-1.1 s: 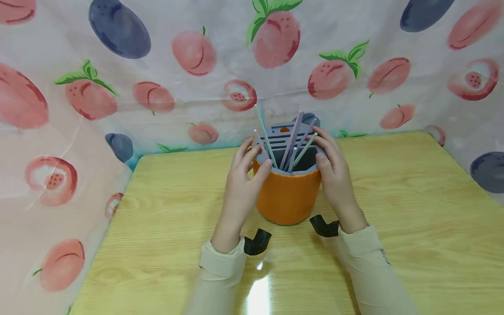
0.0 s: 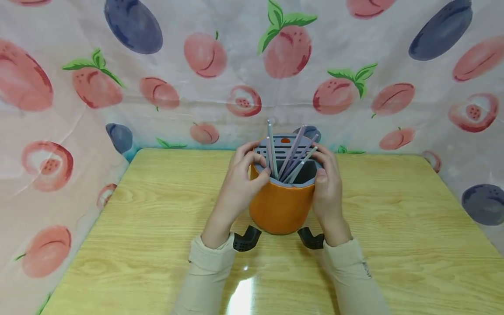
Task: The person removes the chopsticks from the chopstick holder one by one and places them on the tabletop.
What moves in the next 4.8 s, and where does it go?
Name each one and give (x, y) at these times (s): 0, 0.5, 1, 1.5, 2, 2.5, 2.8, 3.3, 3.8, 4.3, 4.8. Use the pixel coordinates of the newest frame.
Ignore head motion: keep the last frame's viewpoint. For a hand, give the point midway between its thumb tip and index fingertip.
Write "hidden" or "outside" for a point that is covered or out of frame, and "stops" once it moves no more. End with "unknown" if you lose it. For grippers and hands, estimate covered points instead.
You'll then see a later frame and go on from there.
light blue chopstick: (272, 152) (265, 146) (261, 144) (231, 144) (158, 145) (196, 147) (224, 169) (238, 187) (240, 203) (241, 211) (242, 210)
left hand: (269, 170) (269, 157) (269, 157) (247, 150) (186, 143) (206, 144) (227, 153) (241, 170) (242, 183) (243, 189) (244, 192)

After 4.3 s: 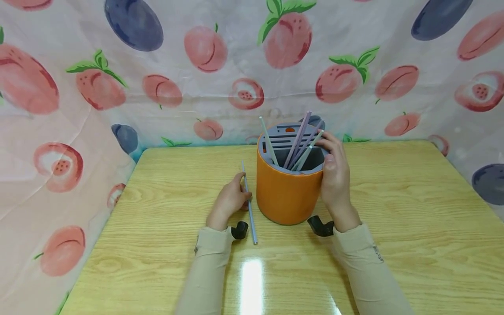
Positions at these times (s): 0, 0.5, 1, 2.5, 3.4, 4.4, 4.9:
pink chopstick: hidden hidden hidden hidden hidden (260, 147) (250, 149)
left hand: (249, 183) (251, 185) (253, 188) (264, 156) (282, 165) (272, 154) (261, 150)

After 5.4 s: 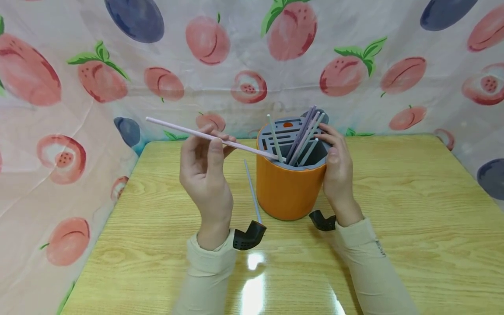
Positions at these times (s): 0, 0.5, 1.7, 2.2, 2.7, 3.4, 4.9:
pink chopstick: (216, 139) (182, 144) (239, 175) (243, 183) (246, 193) (250, 198) (252, 200)
left hand: (218, 134) (183, 134) (236, 145) (241, 156) (246, 170) (251, 174) (268, 147)

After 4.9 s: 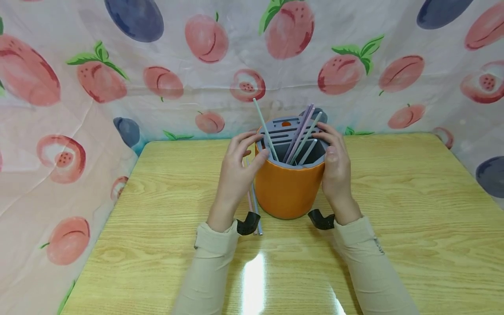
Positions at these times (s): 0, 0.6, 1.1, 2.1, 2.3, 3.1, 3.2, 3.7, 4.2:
mint green chopstick: (266, 132) (267, 133) (268, 138) (222, 132) (207, 132) (219, 136) (224, 139) (236, 153) (240, 166)
left hand: (267, 145) (277, 153) (279, 153) (230, 130) (216, 128) (222, 128) (227, 129) (236, 134) (239, 147)

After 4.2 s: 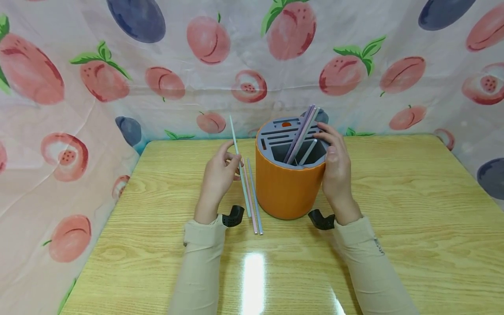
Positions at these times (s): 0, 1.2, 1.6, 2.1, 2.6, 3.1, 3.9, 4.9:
mint green chopstick: (240, 166) (246, 197) (249, 198) (249, 198) (257, 201) (255, 200) (245, 201) (245, 201)
left hand: (240, 147) (244, 173) (248, 177) (250, 179) (252, 183) (251, 177) (256, 151) (289, 145)

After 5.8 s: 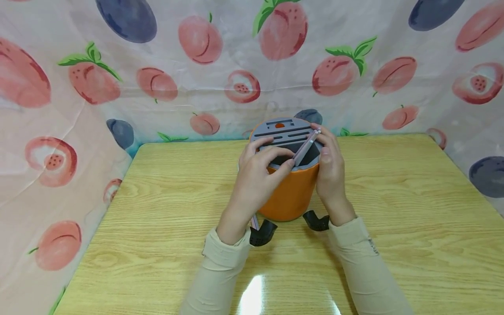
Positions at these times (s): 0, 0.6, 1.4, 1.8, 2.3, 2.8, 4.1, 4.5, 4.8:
purple chopstick: (302, 149) (283, 141) (207, 136) (174, 139) (219, 147) (232, 172) (241, 203) stops
left hand: (295, 160) (283, 153) (206, 128) (174, 132) (222, 134) (236, 151) (239, 176) (246, 160) (250, 145)

